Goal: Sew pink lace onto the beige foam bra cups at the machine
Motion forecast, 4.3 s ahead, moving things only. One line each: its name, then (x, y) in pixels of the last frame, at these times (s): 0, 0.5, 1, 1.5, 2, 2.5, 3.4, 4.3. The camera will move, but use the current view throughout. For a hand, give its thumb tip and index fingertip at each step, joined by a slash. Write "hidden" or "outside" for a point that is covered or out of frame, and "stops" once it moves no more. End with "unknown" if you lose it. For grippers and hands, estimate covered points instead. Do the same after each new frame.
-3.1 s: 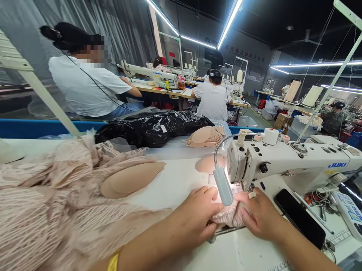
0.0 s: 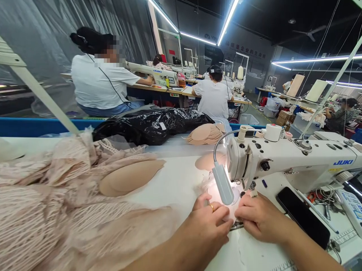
pink lace-covered bra cup: (227, 205) (226, 204) (221, 191) (194, 244) (185, 263) (194, 231) (194, 249) (204, 213)
beige oval foam cup: (208, 162) (208, 162) (208, 162) (208, 162) (208, 162) (201, 167) (183, 180) (176, 180)
left hand: (225, 230)/(227, 228) (219, 208)/(220, 215) unknown
right hand: (247, 216)/(242, 224) (243, 208)/(237, 216) (244, 204)/(235, 207) outside/(210, 228) (228, 209)/(221, 220) (222, 210)/(220, 220) (223, 205)/(223, 212) (225, 231)/(212, 233)

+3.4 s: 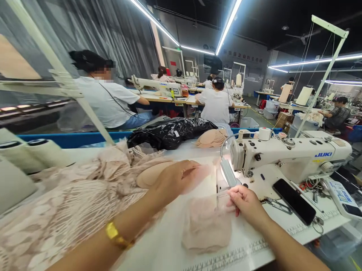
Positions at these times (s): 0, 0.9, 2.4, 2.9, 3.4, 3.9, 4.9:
pink lace-covered bra cup: (208, 224) (214, 194) (229, 196) (228, 192) (223, 186) (206, 223) (222, 226)
left hand: (198, 170)/(200, 172) (196, 198)/(196, 210) (226, 195)/(222, 203) (226, 190)/(225, 196) (219, 183)/(221, 191) unknown
right hand: (228, 192)/(228, 199) (230, 204)/(221, 203) (240, 198)/(238, 203) (242, 197)/(239, 204) (239, 197)/(234, 199) (218, 238)/(217, 220) (229, 232)/(238, 197)

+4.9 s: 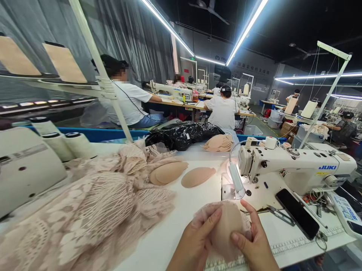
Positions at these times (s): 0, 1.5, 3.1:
pink lace-covered bra cup: (226, 227) (246, 226) (236, 215)
left hand: (220, 208)/(224, 207) (234, 231)/(240, 228) (218, 208)/(224, 212)
right hand: (233, 234)/(241, 202) (247, 201)/(239, 206) (253, 200)/(246, 204)

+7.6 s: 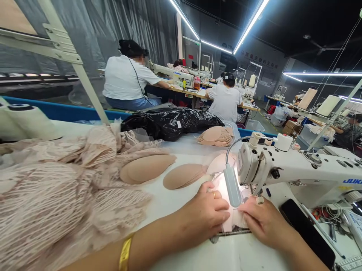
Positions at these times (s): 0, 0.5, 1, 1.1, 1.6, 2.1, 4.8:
pink lace-covered bra cup: (229, 199) (226, 192) (220, 177) (219, 174) (207, 185) (206, 188) hidden
right hand: (246, 213)/(239, 215) (246, 217)/(239, 223) (246, 208)/(241, 214) (247, 209)/(241, 214) (245, 208)/(240, 212) (243, 208)/(239, 212) (242, 267)/(238, 255)

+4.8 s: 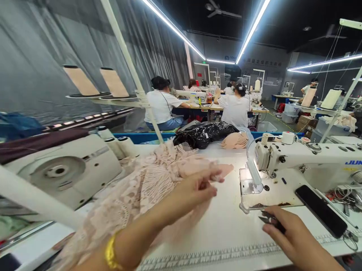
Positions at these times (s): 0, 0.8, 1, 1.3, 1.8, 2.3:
black thread snips: (273, 221) (288, 205) (308, 216) stops
sheer pink lace piece: hidden (234, 205) (236, 207) (239, 232) (239, 226) (232, 223)
right hand: (266, 222)/(262, 217) (283, 204)/(281, 201) (265, 220)/(260, 207) (249, 211)/(247, 202) (251, 202)/(252, 196) (250, 200)/(252, 202)

